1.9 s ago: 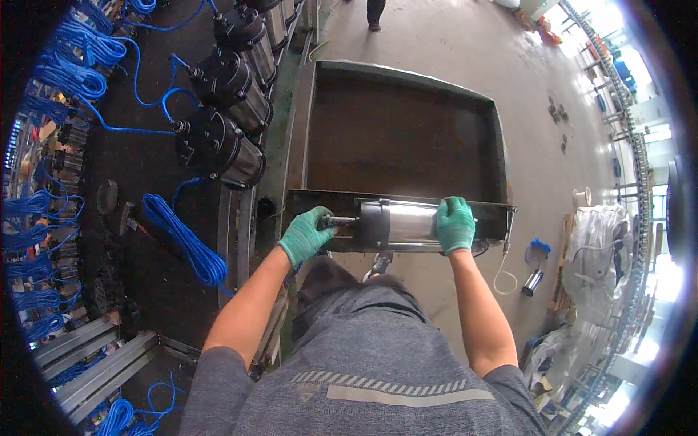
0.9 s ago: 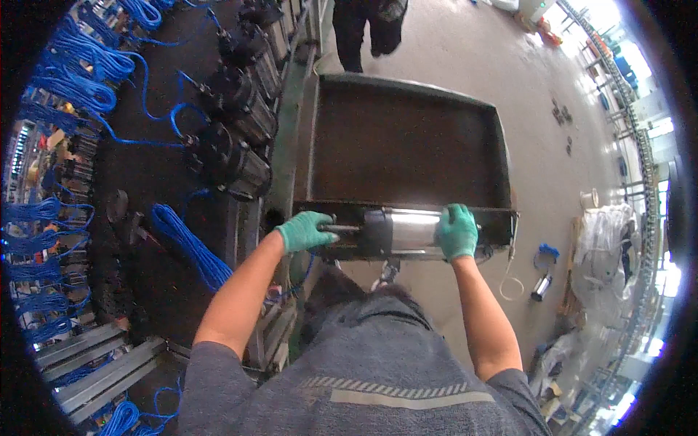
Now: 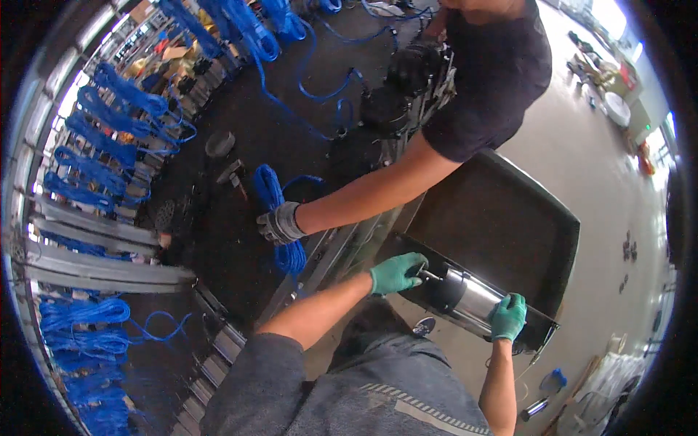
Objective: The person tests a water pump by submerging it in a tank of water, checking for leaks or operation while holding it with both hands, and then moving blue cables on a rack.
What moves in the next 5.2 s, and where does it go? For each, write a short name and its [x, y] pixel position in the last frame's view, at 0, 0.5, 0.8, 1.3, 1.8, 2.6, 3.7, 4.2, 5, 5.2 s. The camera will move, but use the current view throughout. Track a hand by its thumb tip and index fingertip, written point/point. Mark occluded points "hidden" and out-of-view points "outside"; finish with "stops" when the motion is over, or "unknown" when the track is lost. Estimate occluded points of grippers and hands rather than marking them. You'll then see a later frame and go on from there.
metal air valve stem: [430, 275] [426, 274] [422, 271] [424, 271] [417, 270] [414, 265] hidden hidden [426, 272] [426, 272]
left hand: [420, 282]/[424, 265] [422, 276]/[410, 270] [413, 276]/[415, 265] [422, 253]/[409, 272] [402, 276]/[398, 266] [399, 263]/[402, 255] [398, 263]/[396, 257] [384, 247]/[379, 243] [394, 275]/[395, 255] [431, 295]/[436, 278]
right hand: [509, 297]/[510, 298] [507, 298]/[509, 297] [503, 297]/[504, 296] [501, 296]/[503, 295] [499, 295]/[502, 294] [495, 290]/[497, 292] [489, 285]/[490, 287] [488, 290]/[490, 288] [530, 347]/[526, 352] [531, 359]/[524, 361]

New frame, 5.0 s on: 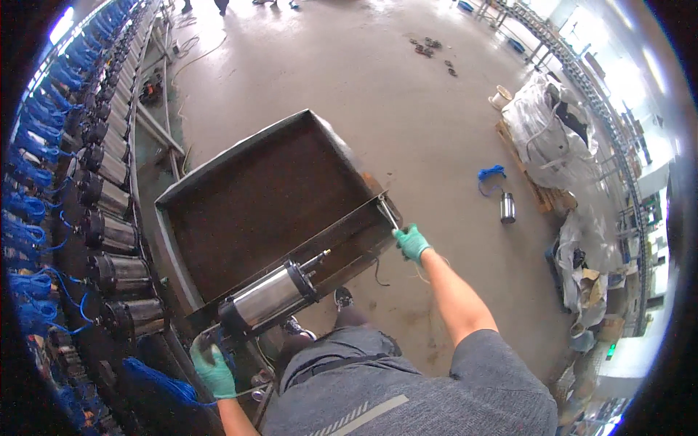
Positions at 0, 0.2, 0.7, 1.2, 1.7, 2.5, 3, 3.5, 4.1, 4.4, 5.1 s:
metal air nozzle with clear hose: [392, 219] [402, 229] [264, 310] [213, 362] [211, 351] [212, 354] [212, 351] [412, 265] [393, 216] [401, 218] [401, 218]
bent metal hook: [378, 271] [378, 271] [378, 271] [378, 271] [378, 271] [378, 271] [378, 271] [378, 271] [378, 271] [379, 275] [373, 247]
left hand: [215, 344]/[201, 334] [229, 339]/[218, 326] [267, 318]/[255, 298] [187, 332]/[197, 336] [202, 325]/[212, 331] [205, 324]/[212, 332] [177, 326]/[189, 328] [307, 295]/[312, 288] [223, 377]/[215, 374] [228, 362]/[211, 359] [238, 367]/[240, 367]
right hand: [400, 230]/[406, 234] [407, 241]/[406, 248] [284, 341]/[274, 323] [287, 276]/[284, 262] [291, 271]/[288, 262] [291, 273]/[287, 261] [284, 294]/[276, 276] [421, 284]/[422, 279] [395, 249]/[400, 238] [385, 254]/[385, 245] [413, 260]/[425, 269]

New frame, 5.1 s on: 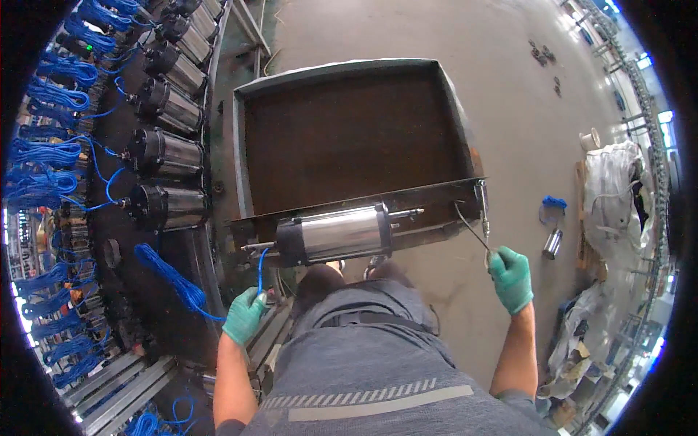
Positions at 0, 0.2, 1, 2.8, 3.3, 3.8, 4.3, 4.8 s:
steel and black water pump: [335, 233] [335, 233] [334, 230] [336, 165] stops
bent metal hook: [471, 228] [442, 238] [420, 211] [379, 137] [387, 146] [392, 145] stops
coiled blue pump cable: [171, 278] [172, 277] [176, 273] [176, 261] [182, 260] stops
left hand: [266, 292]/[266, 291] [258, 279]/[255, 281] [247, 249]/[258, 256] [270, 187]/[268, 191] [272, 189]/[268, 196] stops
right hand: [492, 255]/[495, 267] [462, 232]/[463, 246] [447, 186]/[439, 198] [398, 131]/[397, 137] [403, 151]/[406, 160] [406, 150]/[407, 162] stops

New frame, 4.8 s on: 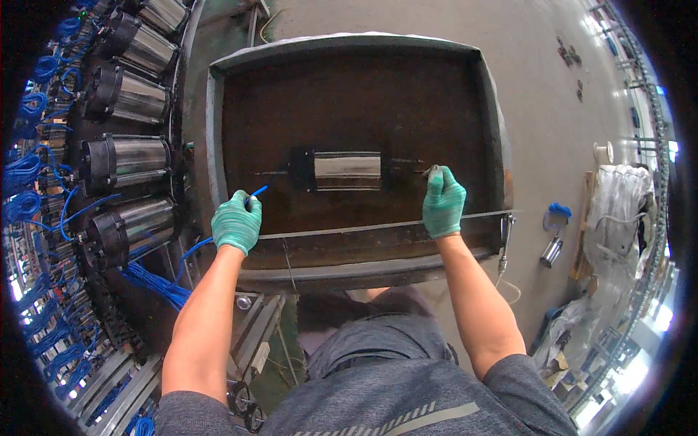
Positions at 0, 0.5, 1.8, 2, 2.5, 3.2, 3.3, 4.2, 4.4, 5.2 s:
bent metal hook: [422, 172] [422, 171] [423, 172] [423, 172] [423, 172] [423, 172] [423, 172] [424, 172] [425, 171] [433, 145]
right hand: [436, 167]/[431, 180] [436, 167]/[430, 179] [435, 166]/[430, 179] [436, 166]/[430, 178] [435, 166]/[430, 178] [435, 167]/[430, 178] [435, 166]/[430, 178] [437, 166]/[432, 178] [438, 165]/[433, 178] [452, 117]/[434, 136]

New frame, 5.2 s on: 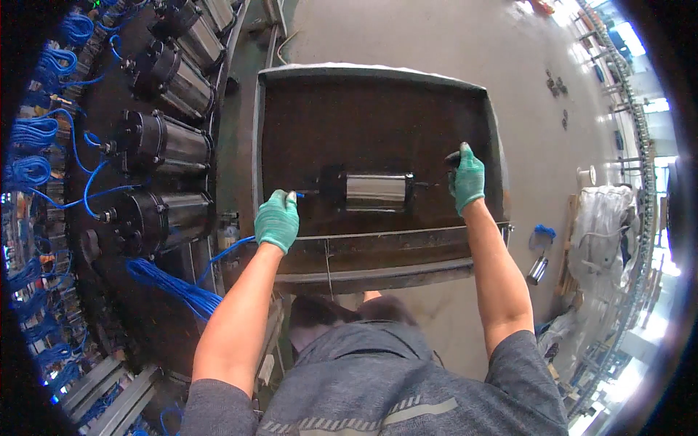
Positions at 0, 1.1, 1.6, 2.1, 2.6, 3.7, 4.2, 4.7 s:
steel and black water pump: [369, 191] [369, 282] [369, 268] [353, 254] [353, 260] [365, 261] [369, 261] [372, 263]
bent metal hook: [449, 166] [484, 276] [461, 284] [464, 300] [454, 265] [430, 283] stops
coiled blue pump cable: [174, 287] [170, 309] [180, 304] [176, 289] stops
metal air valve stem: [306, 192] [306, 192] [306, 192] [264, 265] [268, 267] [286, 266] stops
left hand: [292, 193]/[286, 200] [241, 317]/[249, 324] [290, 336]/[285, 335] [264, 293]/[241, 268] [277, 283]/[272, 259] [280, 261]/[281, 262] [280, 251]/[284, 257] [285, 281]/[284, 264]
right hand: [466, 144]/[450, 159] [526, 216]/[509, 238] [488, 255]/[479, 271] [471, 298]/[471, 293] [461, 266]/[467, 262] [434, 253]/[438, 241] [446, 250]/[440, 241] [450, 244]/[439, 244]

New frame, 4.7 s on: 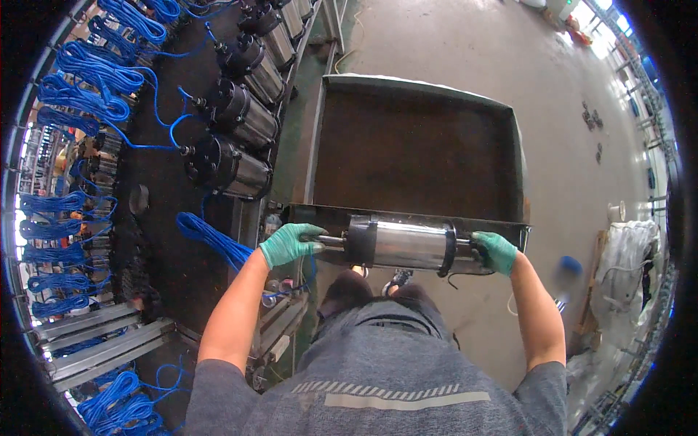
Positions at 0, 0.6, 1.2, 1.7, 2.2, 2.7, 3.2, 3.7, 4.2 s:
steel and black water pump: [401, 244] [403, 244] [406, 244] [405, 245] [406, 245] [406, 246] [395, 245] [389, 239] [388, 238]
metal air valve stem: [328, 239] [330, 239] [332, 238] [331, 239] [329, 237] [316, 232] [300, 221] hidden hidden
left hand: [323, 245]/[325, 233] [317, 245]/[321, 223] [326, 226]/[331, 230] [326, 227]/[329, 234] [325, 224]/[327, 227] [310, 218]/[312, 230] [298, 232]/[291, 222] [332, 250]/[325, 234] [343, 253]/[324, 229]
right hand: [472, 235]/[463, 237] [470, 248]/[473, 242] [466, 246]/[466, 244] [469, 237]/[465, 246] [470, 241]/[465, 244] [470, 238]/[465, 242] [464, 245]/[466, 233] [461, 251]/[458, 226] [460, 230]/[451, 225]

